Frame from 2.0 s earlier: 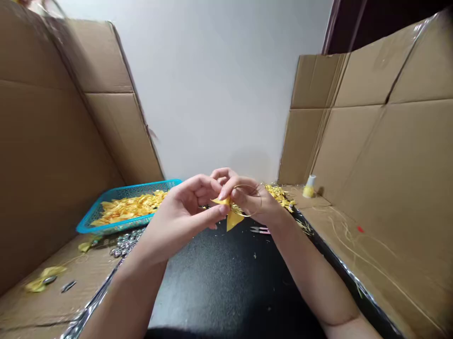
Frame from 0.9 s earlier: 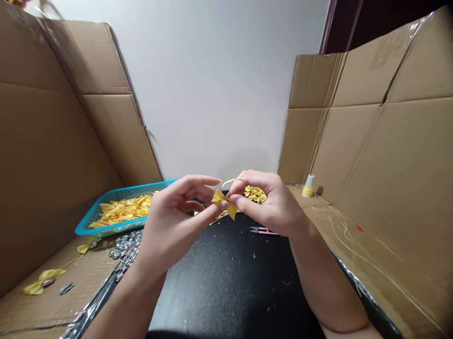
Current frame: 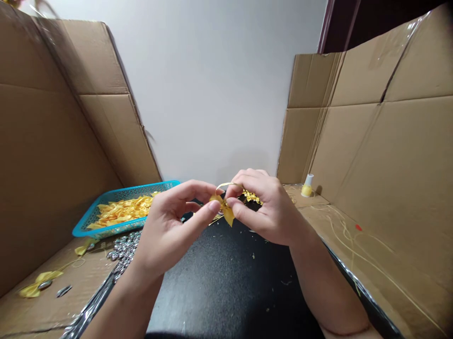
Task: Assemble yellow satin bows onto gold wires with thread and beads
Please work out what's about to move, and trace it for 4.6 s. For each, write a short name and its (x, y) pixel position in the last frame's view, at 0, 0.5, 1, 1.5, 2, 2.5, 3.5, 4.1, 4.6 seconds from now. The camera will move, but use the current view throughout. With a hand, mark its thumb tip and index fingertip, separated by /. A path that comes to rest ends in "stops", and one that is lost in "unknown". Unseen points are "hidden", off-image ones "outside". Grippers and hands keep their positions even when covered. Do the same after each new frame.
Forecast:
yellow satin bow on gold wire loop: (224, 204) (221, 211) (223, 212) (223, 211) (222, 209) (220, 194) (222, 190) (223, 188) (221, 193)
left hand: (221, 202)/(224, 198) (216, 211)/(217, 212) (220, 207)/(219, 215) (218, 209)/(218, 214) (219, 200)/(224, 203) (217, 190)/(219, 191) (215, 189)/(215, 186) (217, 190)/(214, 189) (217, 190)/(205, 210)
right hand: (230, 203)/(232, 209) (226, 208)/(229, 214) (227, 208)/(230, 215) (229, 205)/(232, 212) (226, 201)/(231, 209) (230, 195)/(238, 203) (231, 183)/(236, 199) (239, 177)/(242, 196) (229, 184)/(243, 200)

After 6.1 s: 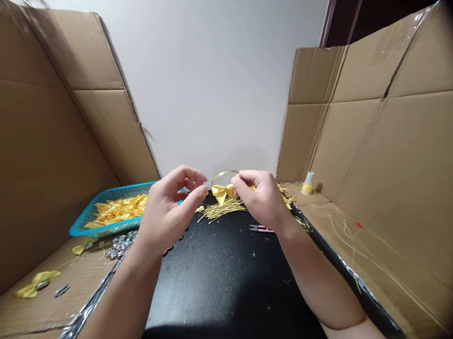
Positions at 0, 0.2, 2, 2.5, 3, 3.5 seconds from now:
left hand: (207, 185)/(207, 188) (210, 186)/(209, 188) (206, 197)/(201, 200) (228, 214)/(227, 215) (215, 198)/(213, 191) (202, 204)/(202, 199)

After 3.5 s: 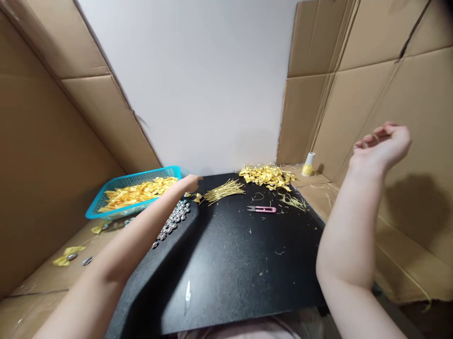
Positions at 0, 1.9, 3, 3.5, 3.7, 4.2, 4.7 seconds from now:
left hand: (202, 189)/(202, 185) (144, 180)/(140, 182) (219, 219)/(227, 209) (221, 218)/(224, 217) (221, 219)/(223, 218) (221, 220)/(223, 219) (239, 199)/(239, 193)
right hand: (384, 134)/(388, 128) (313, 125)/(316, 120) (356, 198)/(362, 202) (328, 175)/(330, 170) (308, 164)/(312, 161) (318, 147)/(321, 147) (318, 101)/(320, 106)

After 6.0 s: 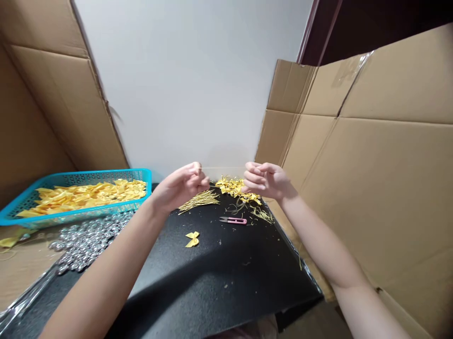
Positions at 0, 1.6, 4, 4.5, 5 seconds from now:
length of yellow thread: (223, 168) (170, 217) hidden (221, 264) (215, 263)
left hand: (202, 172)/(197, 175) (151, 156)/(145, 157) (102, 309)/(113, 256) (122, 280)/(143, 238) (175, 239)/(193, 216)
right hand: (254, 170)/(259, 174) (182, 252)/(192, 273) unknown

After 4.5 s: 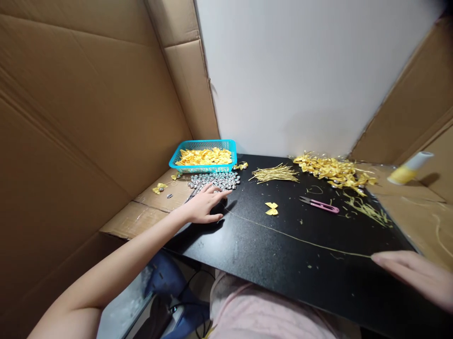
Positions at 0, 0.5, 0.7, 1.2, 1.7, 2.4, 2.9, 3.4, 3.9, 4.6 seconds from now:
length of yellow thread: (294, 237) (294, 235) (298, 236) (314, 243) (300, 238) (279, 232) (272, 227) (274, 222) (239, 208) (235, 206)
left hand: (223, 216)/(234, 192) (255, 201)/(271, 185) (278, 211)/(299, 197) (365, 215)/(371, 208) (374, 225)/(375, 236) (290, 206)/(285, 216) (279, 203)/(271, 209) (283, 207)/(286, 202) (292, 214)/(284, 220) (293, 212)/(285, 219)
right hand: (377, 255)/(373, 260) (365, 258)/(383, 277) (362, 263)/(395, 283) (358, 262)/(391, 281) unknown

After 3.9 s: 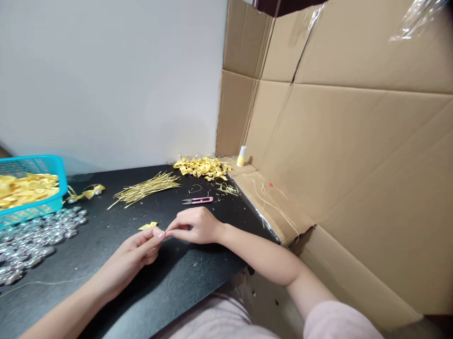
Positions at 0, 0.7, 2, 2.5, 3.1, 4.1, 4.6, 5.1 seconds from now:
length of yellow thread: (60, 282) (48, 284) (42, 284) (46, 284) (47, 284) (114, 249) (61, 241) (58, 246)
small red needle threader: (271, 185) (271, 185) hidden (277, 178) hidden (155, 155) (160, 147) (156, 170)
left hand: (164, 233)/(162, 242) (165, 230)/(164, 240) (165, 231)/(168, 237) (166, 232)/(168, 239) (166, 231)/(167, 239) (153, 174)/(151, 186) (100, 177)/(108, 194) (109, 188)/(117, 199)
right hand: (165, 236)/(167, 237) (273, 192)/(275, 190) (269, 186)/(271, 181) (271, 181)/(272, 179) (270, 193)/(271, 193) (132, 160)/(137, 158) (134, 147)/(110, 141) (131, 145)/(110, 151)

